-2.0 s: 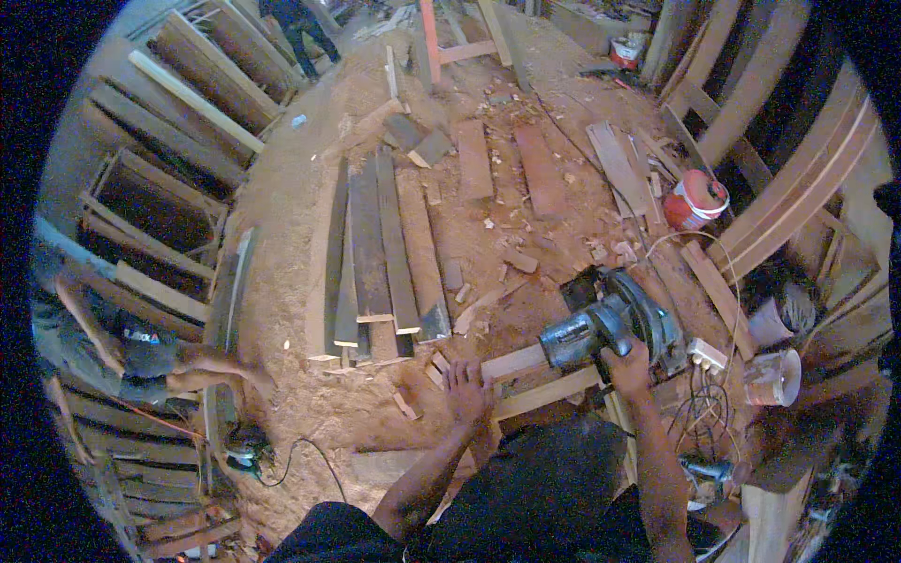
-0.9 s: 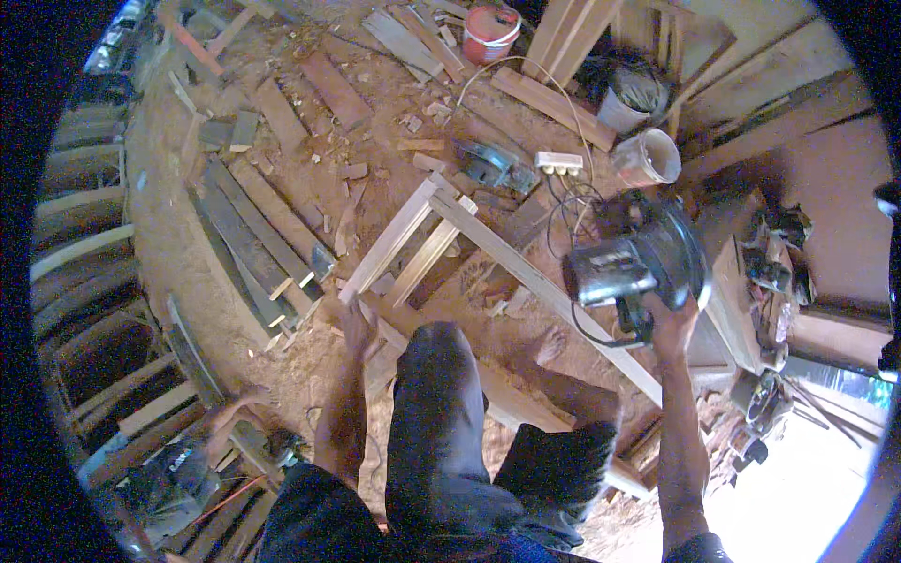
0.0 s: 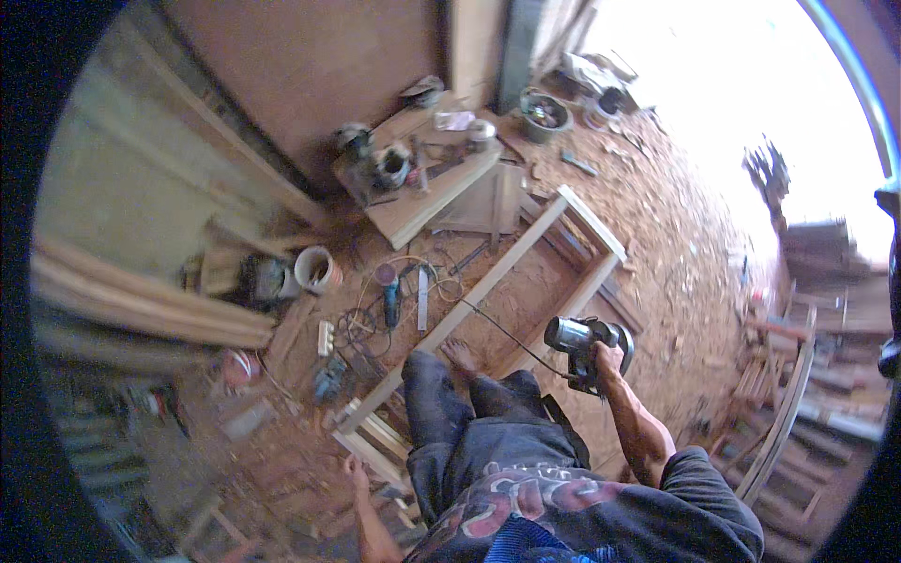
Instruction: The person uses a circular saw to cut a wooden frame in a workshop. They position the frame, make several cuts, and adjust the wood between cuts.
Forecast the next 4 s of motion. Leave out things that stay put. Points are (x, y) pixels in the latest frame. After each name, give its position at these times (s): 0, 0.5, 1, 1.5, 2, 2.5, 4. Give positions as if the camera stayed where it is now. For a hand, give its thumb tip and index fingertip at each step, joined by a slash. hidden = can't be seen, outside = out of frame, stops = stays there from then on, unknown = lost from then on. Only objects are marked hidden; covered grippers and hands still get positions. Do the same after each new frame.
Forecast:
blue-grey circular saw: (588, 346) (564, 422) (507, 433) (520, 431) (581, 378) (591, 356) (595, 341)
black power cord of the saw: (507, 335) (500, 351) (479, 309) (489, 301) (536, 291) (585, 279) (588, 276)
left hand: (357, 457)/(354, 453) (350, 345)/(348, 343) (388, 268)/(387, 265) outside (402, 284)/(402, 282) (502, 186)/(495, 182) (531, 261)/(540, 237)
right hand: (593, 344)/(593, 342) (572, 418)/(566, 423) (515, 436)/(511, 439) (525, 436)/(521, 441) (575, 377)/(577, 381) (585, 352)/(588, 354) (582, 319)/(581, 332)

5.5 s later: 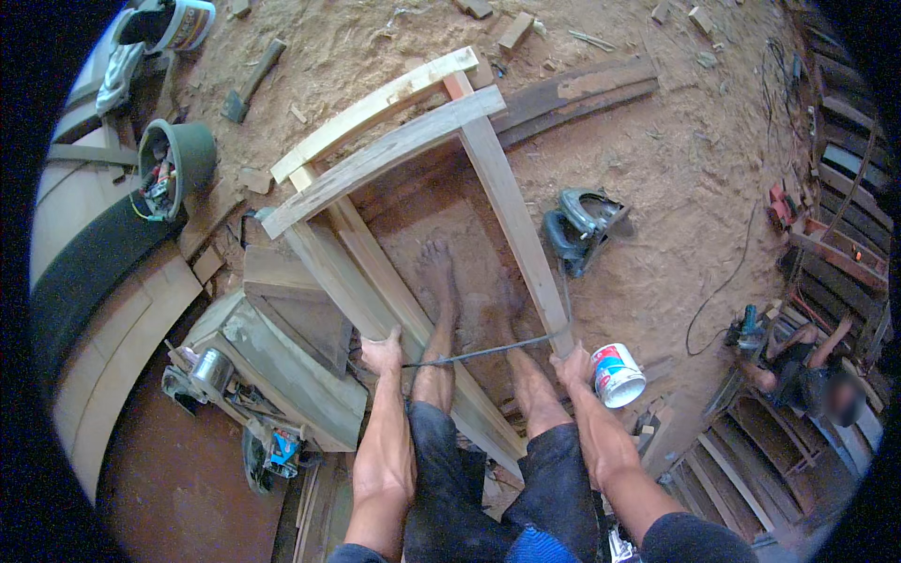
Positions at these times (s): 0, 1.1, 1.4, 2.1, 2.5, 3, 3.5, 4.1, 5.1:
blue-grey circular saw: (583, 228) (583, 228) (583, 228) (583, 228) (583, 228) (583, 228) (583, 228) (585, 225) (627, 169)
rectangular wooden frame: (518, 225) (519, 180) (520, 164) (497, 164) stops
black power cord of the saw: (476, 353) (476, 353) (476, 353) (476, 353) (471, 284) (467, 313) (449, 318) (444, 345) (374, 235)
left hand: (399, 327)/(368, 329) (372, 279)/(347, 281) (368, 263)/(341, 266) (353, 271)/(325, 272) (392, 311)/(356, 294) (398, 318)/(377, 327) (352, 315)/(333, 329) (373, 274)/(359, 280) (206, 235)/(194, 235)
right hand: (552, 357)/(576, 342) (551, 319)/(574, 308) (551, 310)/(575, 300) (538, 307)/(565, 296) (550, 279)/(563, 271) (536, 306)/(540, 309) (550, 281)/(554, 285) (551, 255)/(558, 227) (631, 217)/(631, 212)

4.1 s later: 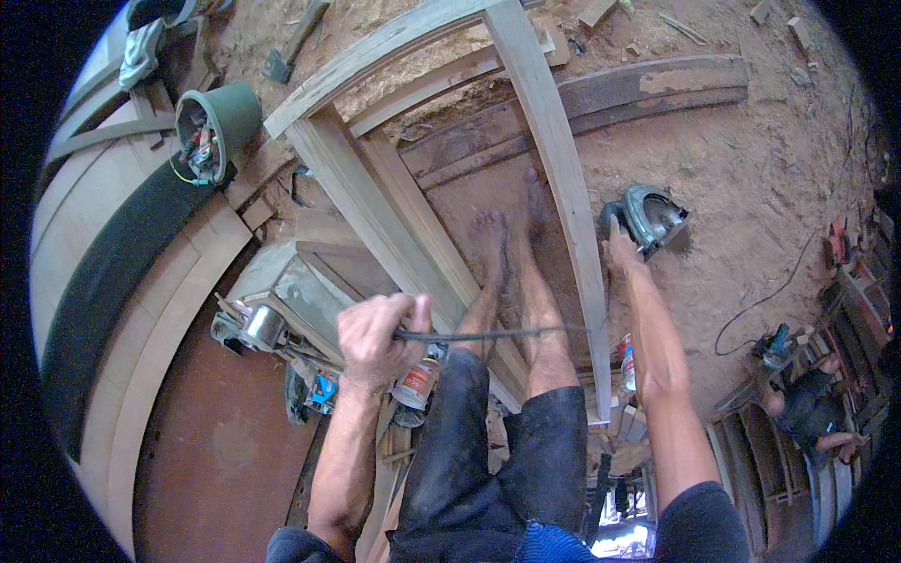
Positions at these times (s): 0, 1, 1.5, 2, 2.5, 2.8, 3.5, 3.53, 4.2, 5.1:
blue-grey circular saw: (643, 221) (694, 245) (602, 153) (543, 103) (535, 90) (526, 89) (529, 91) (528, 92) (530, 92) (541, 93)
rectangular wooden frame: (560, 155) (560, 155) (491, 14) (444, 38) (445, 52) (388, 74) (391, 84) (391, 84) (395, 84) (414, 87)
black power cord of the saw: (486, 335) (433, 206) (414, 238) (245, 137) (197, 158) (188, 164) (179, 145) (178, 144) (184, 139) (198, 135)
left hand: (426, 302)/(413, 310) (255, 224)/(242, 221) (339, 64)/(328, 50) (355, 61)/(347, 63) (362, 60)/(357, 54) (439, 19)/outside (456, 10)/(445, 7) (456, 9)/(445, 7) (456, 8)/(449, 8) (455, 7)/(451, 10)
right hand: (604, 244)/(616, 216) (680, 297)/(683, 284) (586, 211)/(602, 196) (528, 179)/(547, 169) (513, 155)/(535, 159) (506, 155)/(534, 148) (512, 153)/(530, 150) (513, 153)/(530, 150) (517, 157)/(532, 145) (526, 162)/(543, 146)

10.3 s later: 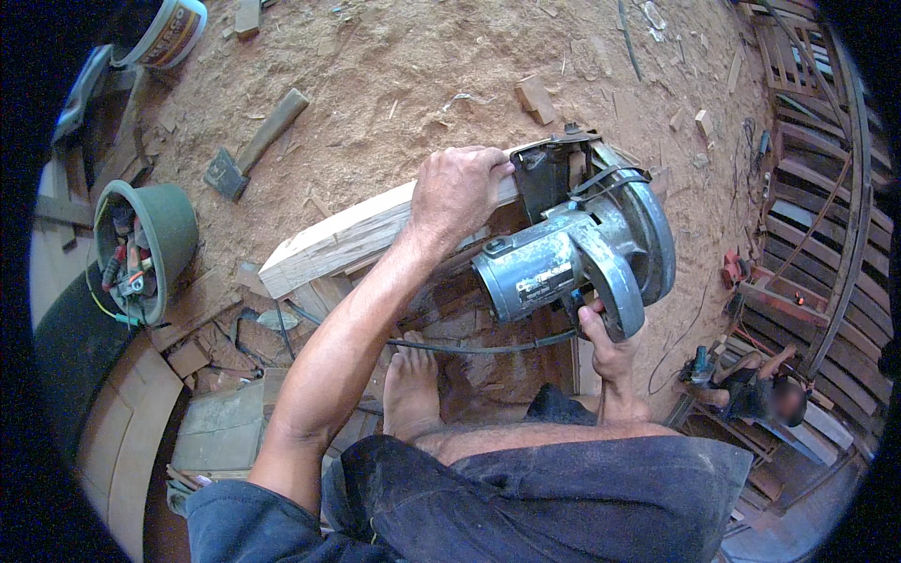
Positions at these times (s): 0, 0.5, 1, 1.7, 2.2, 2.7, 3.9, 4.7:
blue-grey circular saw: (580, 243) (580, 242) (579, 242) (578, 241) (578, 240) (576, 239) (574, 228) (576, 222)
rectangular wooden frame: (383, 224) (384, 225) (385, 225) (386, 222) (386, 224) (426, 208) (421, 209) (419, 205)
black power cord of the saw: (476, 350) (478, 351) (477, 350) (477, 349) (477, 348) (467, 345) (460, 341) (462, 338)
left hand: (508, 166)/(498, 169) (508, 168)/(502, 168) (509, 169)/(503, 166) (513, 173)/(506, 167) (512, 177)/(507, 171) (403, 258)/(402, 202) stops
right hand: (582, 310)/(589, 307) (583, 309)/(590, 303) (580, 310)/(588, 304) (579, 309)/(587, 304) (580, 307)/(587, 304) (578, 304)/(586, 306) (574, 299)/(582, 296) (573, 291)/(580, 274)

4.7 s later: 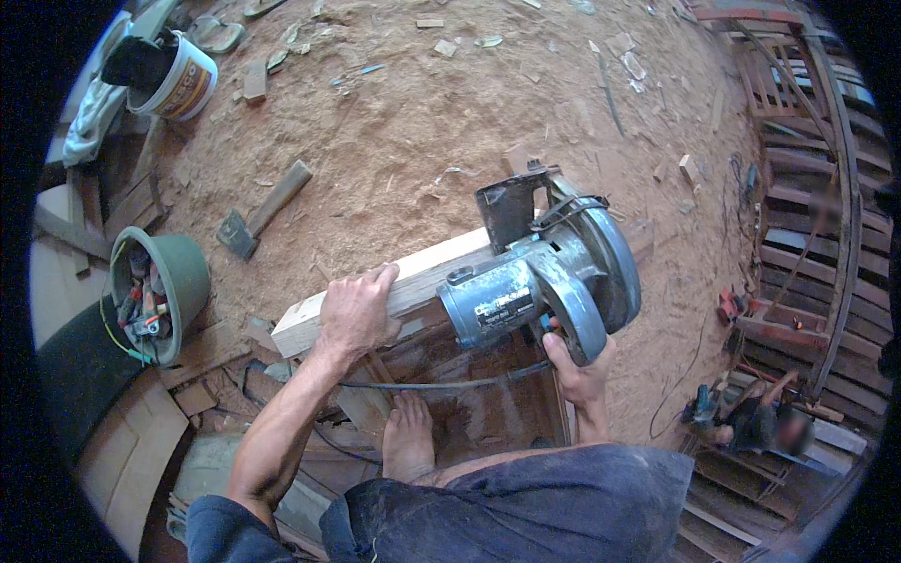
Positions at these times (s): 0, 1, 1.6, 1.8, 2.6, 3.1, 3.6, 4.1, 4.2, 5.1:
blue-grey circular saw: (545, 272) (548, 250) (681, 296) (705, 373) outside outside outside outside outside outside
rectangular wooden frame: (420, 280) (374, 265) (526, 362) (523, 366) (608, 511) stops
black power cord of the saw: (443, 386) (433, 384) (538, 402) (597, 445) hidden hidden hidden hidden outside outside
left hand: (389, 318)/(392, 272) (392, 301)/(374, 266) (384, 299)/(358, 267) (373, 301)/(344, 247) unknown
right hand: (548, 337)/(553, 320) (543, 298)/(555, 288) (666, 333)/(671, 323) (691, 404)/(695, 395) outside outside outside outside outside outside

